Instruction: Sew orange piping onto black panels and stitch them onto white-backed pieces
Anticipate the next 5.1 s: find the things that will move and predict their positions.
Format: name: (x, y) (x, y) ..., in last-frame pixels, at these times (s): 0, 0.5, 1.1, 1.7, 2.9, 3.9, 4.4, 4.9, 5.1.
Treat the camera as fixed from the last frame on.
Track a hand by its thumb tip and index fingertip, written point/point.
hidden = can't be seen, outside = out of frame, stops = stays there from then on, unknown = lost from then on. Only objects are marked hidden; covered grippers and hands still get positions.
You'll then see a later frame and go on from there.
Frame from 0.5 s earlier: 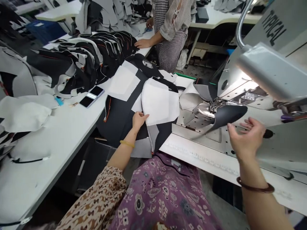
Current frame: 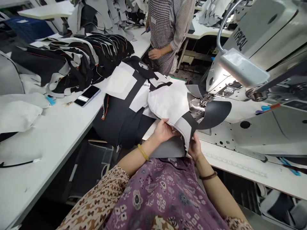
white-backed black panel with orange piping: (172, 109) (179, 137) (184, 141) (198, 138) (205, 131) (216, 130) (216, 131) (221, 130) (229, 127)
left hand: (170, 121)/(176, 121) (153, 119)/(151, 116) (166, 118)/(166, 120) (187, 115)/(184, 115) (189, 109)/(194, 110) (199, 113)/(205, 109) (196, 115)/(207, 112) (198, 115)/(207, 109) (199, 115)/(207, 109)
right hand: (192, 132)/(181, 131) (219, 185)/(223, 180) (172, 116)/(173, 119) (184, 118)/(182, 118) (200, 111)/(201, 113) (212, 101)/(212, 105) (214, 101)/(212, 104) unknown

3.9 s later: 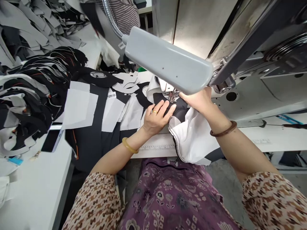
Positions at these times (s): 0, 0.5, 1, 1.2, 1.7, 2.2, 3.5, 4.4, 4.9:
white-backed black panel with orange piping: (193, 133) (194, 133) (197, 133) (200, 131) (221, 130) (222, 114) (219, 108) (223, 113) (220, 112)
left hand: (170, 114)/(175, 107) (169, 117)/(178, 110) (171, 115)/(178, 106) (172, 116)/(178, 106) (171, 114)/(176, 107) (173, 115)/(175, 115) (173, 107)/(174, 105) stops

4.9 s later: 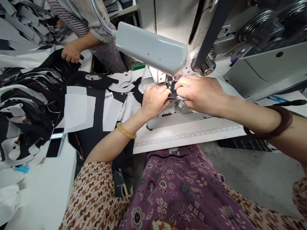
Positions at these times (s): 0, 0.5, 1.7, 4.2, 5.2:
white-backed black panel with orange piping: (211, 97) (205, 100) (206, 93) (203, 93) (210, 94)
right hand: (188, 96)/(184, 98) (188, 95)/(187, 96) (186, 101)/(183, 104) (199, 111)/(195, 105) (184, 100)/(186, 106)

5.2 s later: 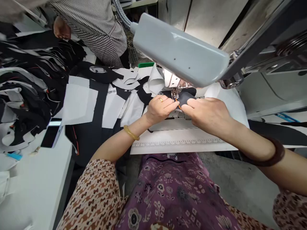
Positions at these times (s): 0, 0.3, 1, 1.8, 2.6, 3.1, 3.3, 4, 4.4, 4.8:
white-backed black panel with orange piping: (222, 105) (222, 113) (226, 114) (217, 120) (234, 123) (249, 119) (245, 116) (226, 121) (223, 125) (242, 121)
left hand: (175, 104)/(177, 104) (175, 103)/(174, 106) (174, 107)/(178, 106) (175, 110)/(178, 106) (176, 104)/(175, 104) (174, 107)/(176, 105) (173, 109)/(178, 107) (180, 105)/(172, 104) (180, 103)/(172, 102) (175, 111)/(180, 109)
right hand: (192, 108)/(193, 114) (188, 123)/(192, 122) (190, 114)/(188, 120) (190, 133)/(189, 130) (207, 118)/(203, 112) (194, 122)/(192, 126) (198, 122)/(194, 127) (204, 107)/(203, 109) (199, 103)/(203, 105) (190, 121)/(189, 127)

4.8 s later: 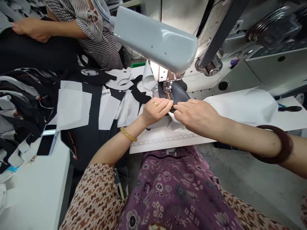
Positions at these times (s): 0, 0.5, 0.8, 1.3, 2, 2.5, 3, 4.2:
white-backed black panel with orange piping: (230, 109) (224, 109) (214, 120) (216, 134) (241, 108) (245, 106) (235, 100) (233, 113)
left hand: (168, 106)/(173, 104) (170, 101)/(170, 98) (170, 102)/(169, 105) (171, 97)/(168, 102) (168, 99)/(166, 105) (168, 103)/(171, 102) (165, 100)/(170, 97) (165, 101)/(170, 98)
right hand: (183, 114)/(183, 120) (186, 111)/(186, 111) (190, 124)/(188, 118) (195, 123)/(195, 118) (182, 115)/(181, 121) (188, 114)/(187, 121) (189, 110)/(186, 116) (179, 111)/(178, 117)

